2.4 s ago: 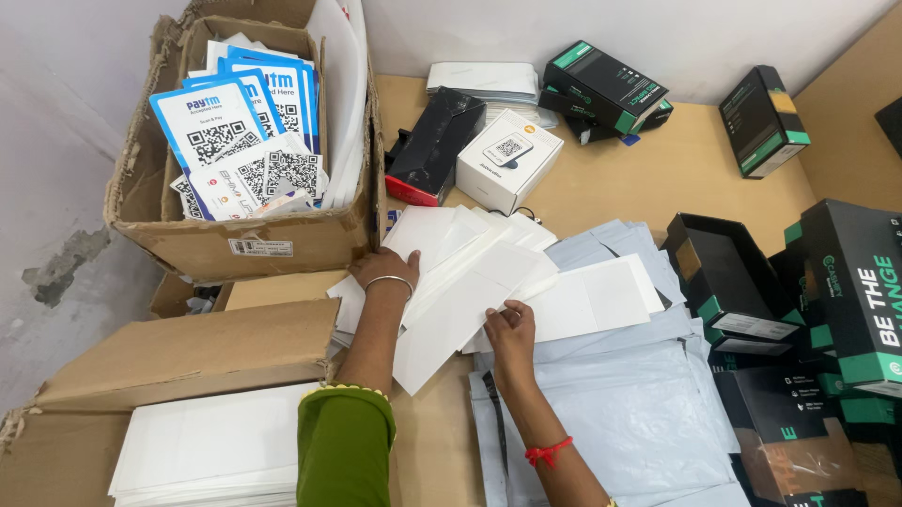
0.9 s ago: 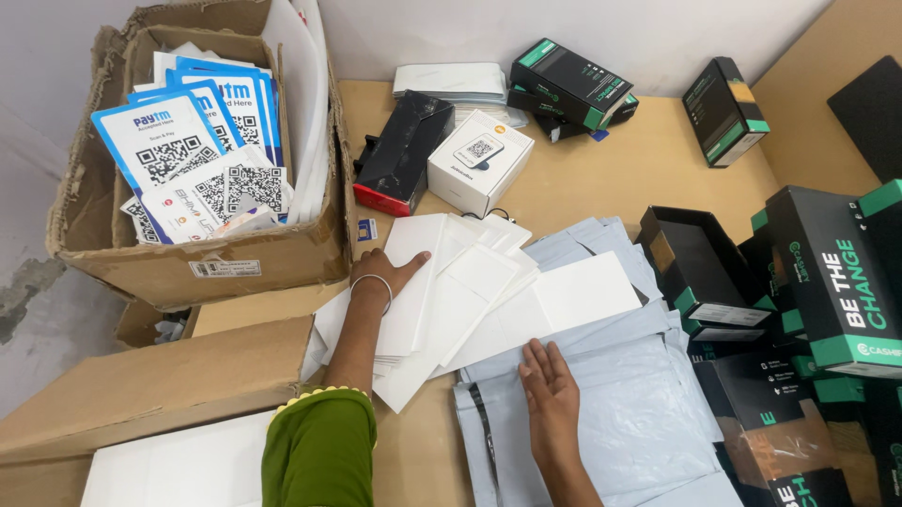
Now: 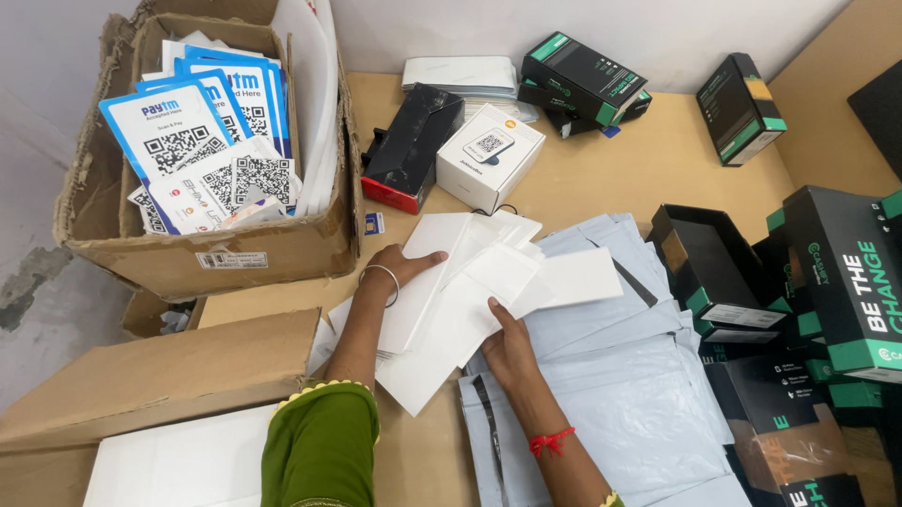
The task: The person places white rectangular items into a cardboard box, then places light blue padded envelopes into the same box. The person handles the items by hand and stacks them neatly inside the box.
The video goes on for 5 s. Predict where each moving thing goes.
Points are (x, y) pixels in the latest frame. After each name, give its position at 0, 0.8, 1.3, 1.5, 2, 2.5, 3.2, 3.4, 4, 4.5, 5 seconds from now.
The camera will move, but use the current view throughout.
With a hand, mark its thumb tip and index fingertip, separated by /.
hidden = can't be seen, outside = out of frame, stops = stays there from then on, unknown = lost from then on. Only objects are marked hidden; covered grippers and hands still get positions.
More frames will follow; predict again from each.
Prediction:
loose pile of white rectangular sheets: (448, 303) (470, 330) outside outside outside outside outside outside outside outside outside
single white rectangular sheet: (561, 282) (574, 279) (635, 426) outside outside outside stops
left hand: (446, 259)/(403, 261) (465, 292)/(419, 281) (509, 439)/(435, 408) outside/(443, 476) outside outside outside outside/(557, 494) outside/(540, 467) outside outside
right hand: (490, 301)/(486, 292) (495, 334)/(490, 326) (549, 485)/(537, 462) outside outside outside outside outside outside outside outside

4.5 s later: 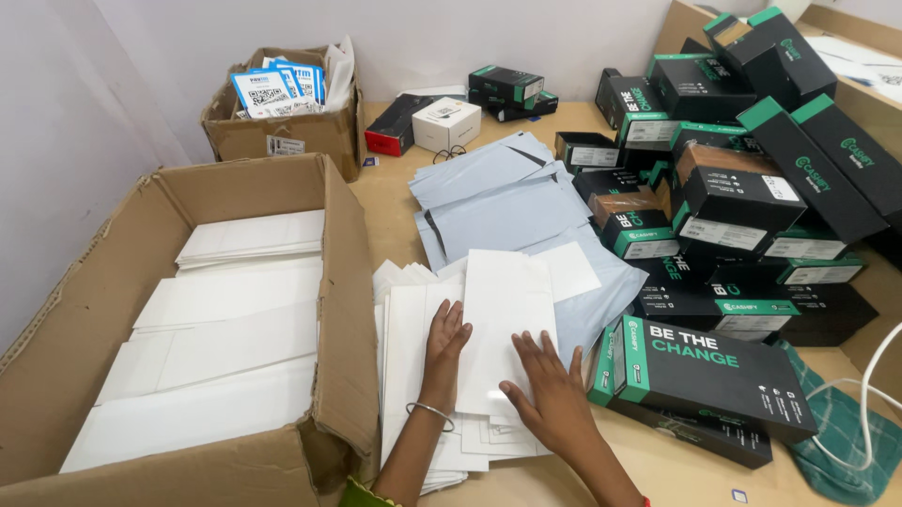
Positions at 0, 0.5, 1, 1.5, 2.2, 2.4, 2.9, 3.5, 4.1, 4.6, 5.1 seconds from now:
stack of white rectangular sheets: (507, 335) (482, 344) (471, 355) (471, 344) (490, 274) (532, 263) (489, 273) (293, 243) (235, 269) (243, 282) (243, 279)
left hand: (467, 328)/(450, 303) (447, 337)/(447, 320) (442, 369)/(430, 348) (448, 342)/(433, 316) (472, 311)/(445, 273) (518, 293)/(517, 284) (495, 317)/(497, 310) (328, 404)/(319, 350) (303, 367)/(302, 298) (302, 380)/(304, 328) (301, 380)/(301, 314)
right hand: (506, 386)/(519, 339) (494, 379)/(502, 331) (485, 405)/(494, 354) (486, 367)/(501, 319) (508, 323)/(515, 286) (524, 312)/(536, 288) (497, 355)/(534, 298) (398, 317)/(404, 219) (301, 289)/(283, 226) (320, 313)/(299, 253) (321, 315)/(302, 254)

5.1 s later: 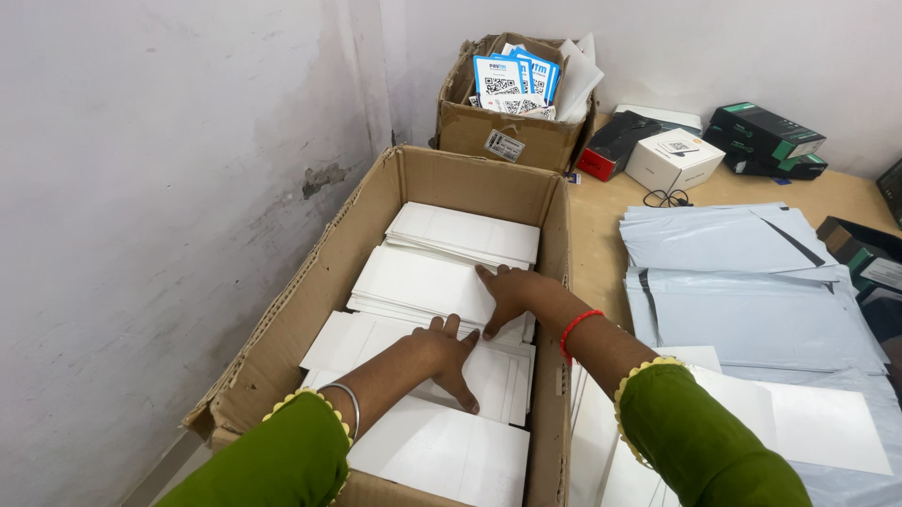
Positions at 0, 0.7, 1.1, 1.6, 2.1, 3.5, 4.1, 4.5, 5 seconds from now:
stack of white rectangular sheets: (437, 286) (442, 288) (444, 284) (458, 303) stops
stack of white rectangular sheets: hidden hidden hidden hidden (705, 488) (670, 499) outside outside outside
left hand: (469, 415)/(472, 332) (471, 393)/(469, 335) (468, 399)/(478, 335) (476, 401)/(494, 329) outside outside outside/(624, 490) outside/(652, 482) outside
right hand: (494, 343)/(483, 264) (510, 340)/(486, 264) (484, 317)/(470, 251) (605, 385)/(601, 323) outside outside outside outside/(790, 498) outside

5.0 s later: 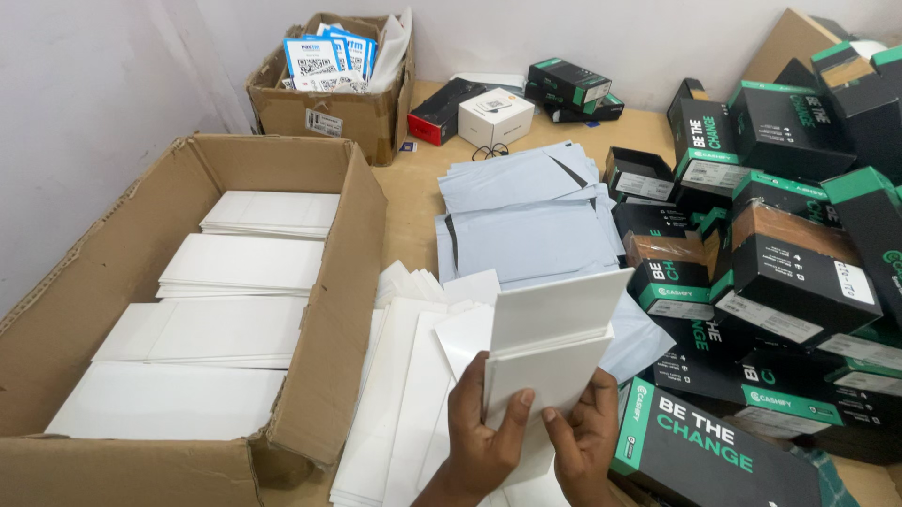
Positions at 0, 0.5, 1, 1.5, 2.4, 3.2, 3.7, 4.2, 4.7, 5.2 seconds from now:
stack of white rectangular sheets: (547, 359) (558, 384) (467, 336) (259, 267) (100, 380) (185, 391) (166, 400) stops
left hand: (527, 386)/(516, 355) (543, 408)/(528, 360) (482, 360)/(494, 357) (373, 386)/(327, 345) (196, 376)/(211, 360) (189, 370)/(197, 367) (225, 343)/(232, 300) (257, 363)/(270, 309) (251, 361)/(282, 296) (254, 362)/(287, 298)
right hand: (550, 408)/(576, 364) (528, 415)/(554, 375) (466, 432)/(538, 359) (376, 381)/(388, 265) (271, 400)/(261, 366) (246, 372)/(240, 347) (244, 354)/(233, 335) (242, 338)/(228, 322) (250, 334)/(229, 314) (262, 333)/(236, 311)

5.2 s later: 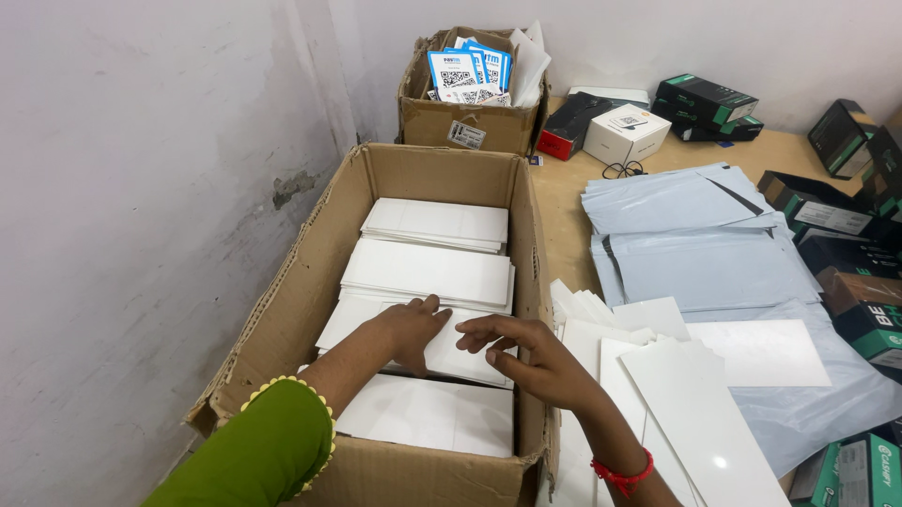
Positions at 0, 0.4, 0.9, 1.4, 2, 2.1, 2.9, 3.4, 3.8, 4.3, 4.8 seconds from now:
stack of white rectangular sheets: hidden hidden (729, 440) (636, 435) (615, 439) (617, 441) (758, 432) outside outside outside (642, 414)
left hand: (422, 378)/(445, 312) (441, 382)/(457, 328) (550, 497)/(549, 432) (620, 499)/(575, 443) (611, 486)/(595, 459) (607, 485)/(590, 457) (763, 479)/(744, 451) outside outside outside (719, 452)/(666, 345)
right hand: (490, 354)/(460, 330) (489, 349)/(463, 327) (684, 425)/(682, 390) outside/(659, 464) outside/(665, 454) (675, 500)/(685, 443) (756, 496)/(803, 436) outside outside outside/(894, 481) outside/(722, 421)

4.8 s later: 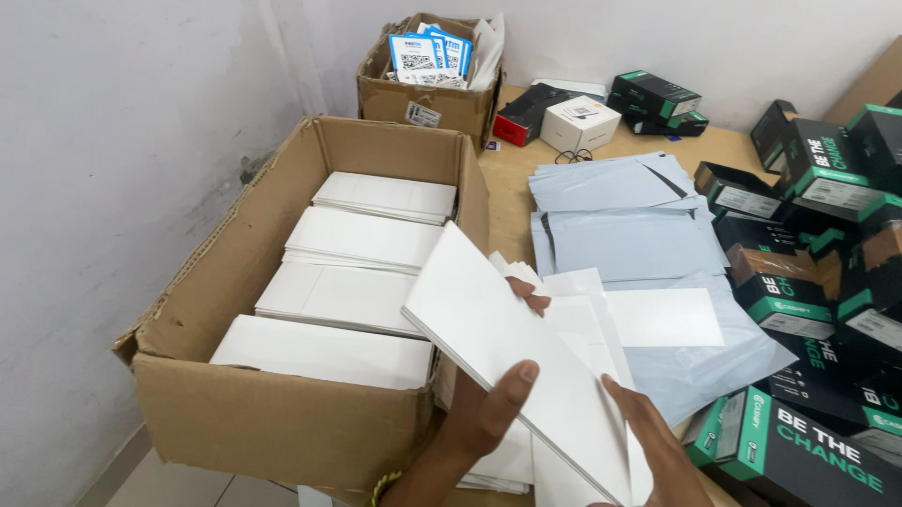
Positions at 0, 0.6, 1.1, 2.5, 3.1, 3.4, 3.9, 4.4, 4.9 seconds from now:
loose pile of white rectangular sheets: (571, 352) (571, 352) (571, 352) (555, 374) (632, 364) stops
stack of white rectangular sheets: (519, 359) (400, 277) (341, 298) (350, 288) stops
stack of white rectangular sheets: hidden hidden hidden (535, 375) (519, 416) (515, 424) (545, 419) (657, 360) (713, 301)
left hand: (536, 366)/(523, 288) (389, 349)/(368, 339) (385, 339)/(365, 337) (573, 476)/(529, 414) (486, 424)/(469, 401) (507, 435)/(502, 415) (540, 456)/(514, 419) (660, 403)/(626, 360) (710, 310)/(679, 265)
right hand: (579, 480)/(606, 379) (458, 343)/(450, 283) (410, 353)/(396, 290) (602, 438)/(627, 395) (533, 465)/(546, 405) (537, 501)/(539, 427) (584, 480)/(582, 421) (677, 396)/(674, 355) (717, 321)/(714, 295)

